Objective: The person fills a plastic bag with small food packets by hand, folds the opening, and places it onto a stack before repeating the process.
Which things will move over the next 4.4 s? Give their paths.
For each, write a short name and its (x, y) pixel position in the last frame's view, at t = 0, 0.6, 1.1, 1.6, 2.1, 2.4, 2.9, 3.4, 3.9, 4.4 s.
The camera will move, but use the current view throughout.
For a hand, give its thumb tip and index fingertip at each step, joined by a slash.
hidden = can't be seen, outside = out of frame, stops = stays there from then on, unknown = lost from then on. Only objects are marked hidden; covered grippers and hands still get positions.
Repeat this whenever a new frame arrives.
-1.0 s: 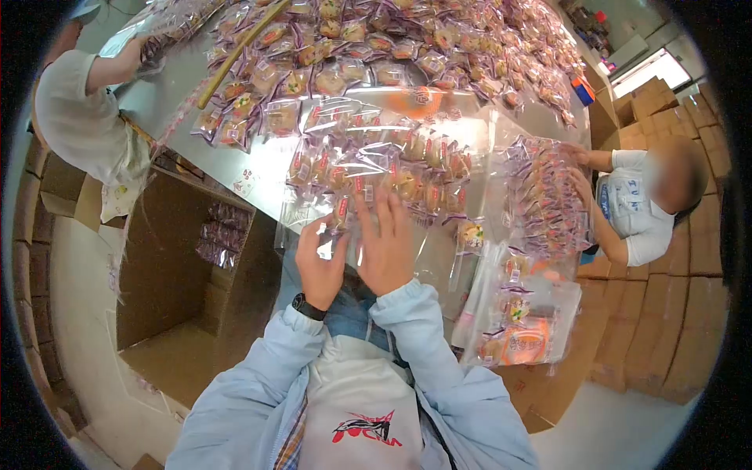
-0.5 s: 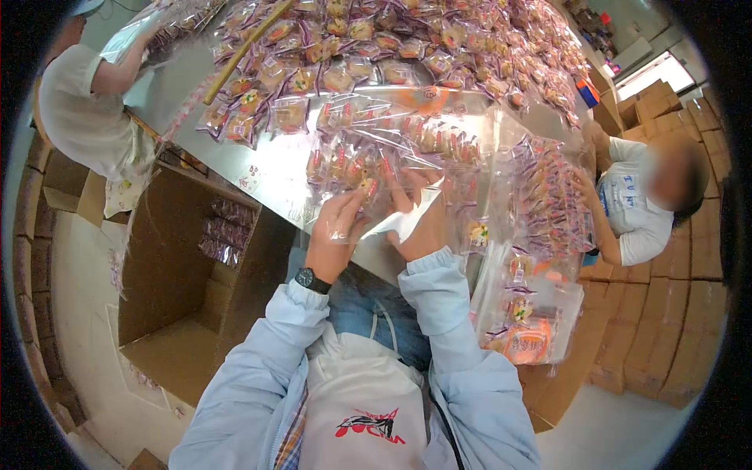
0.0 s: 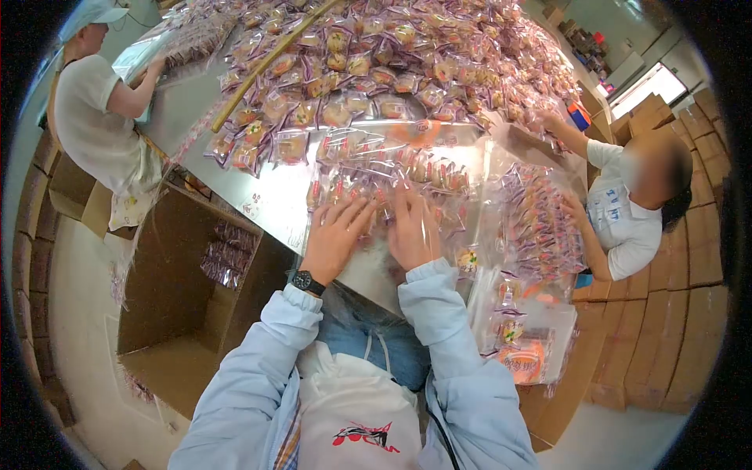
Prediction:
left hand: (359, 235)/(371, 207) (356, 228)/(365, 198) (359, 219)/(363, 194) (356, 222)/(366, 188) (361, 211)/(359, 186) (372, 218)/(380, 181) (367, 219)/(380, 188) (386, 221)/(387, 187) (390, 223)/(398, 197) (386, 217)/(394, 192)
right hand: (397, 222)/(395, 190) (393, 212)/(387, 190) (388, 218)/(385, 200) (385, 210)/(386, 189) (388, 221)/(385, 201) (400, 227)/(398, 193) (399, 219)/(401, 203) (407, 230)/(439, 198) (411, 218)/(432, 193) (408, 210)/(422, 193)

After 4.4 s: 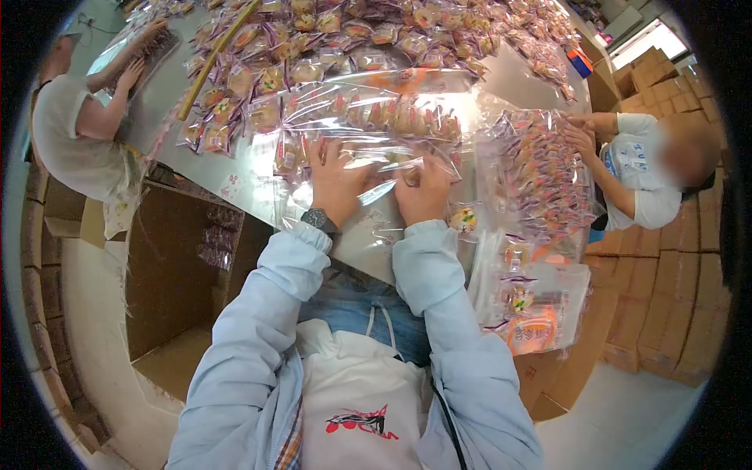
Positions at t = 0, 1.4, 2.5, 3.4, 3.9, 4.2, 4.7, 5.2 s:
left hand: (372, 180)/(377, 152) (386, 176)/(393, 147) (388, 171)/(387, 142) (389, 177)/(393, 141) (410, 177)/(423, 146) (406, 175)/(429, 147) (410, 174)/(418, 145) (437, 196)/(451, 170)
right hand: (396, 171)/(410, 150) (413, 174)/(410, 151) (408, 171)/(407, 148) (404, 208)/(401, 183) (437, 202)/(453, 170) (444, 186)/(446, 157) (454, 190)/(451, 168) (451, 211)/(451, 191)

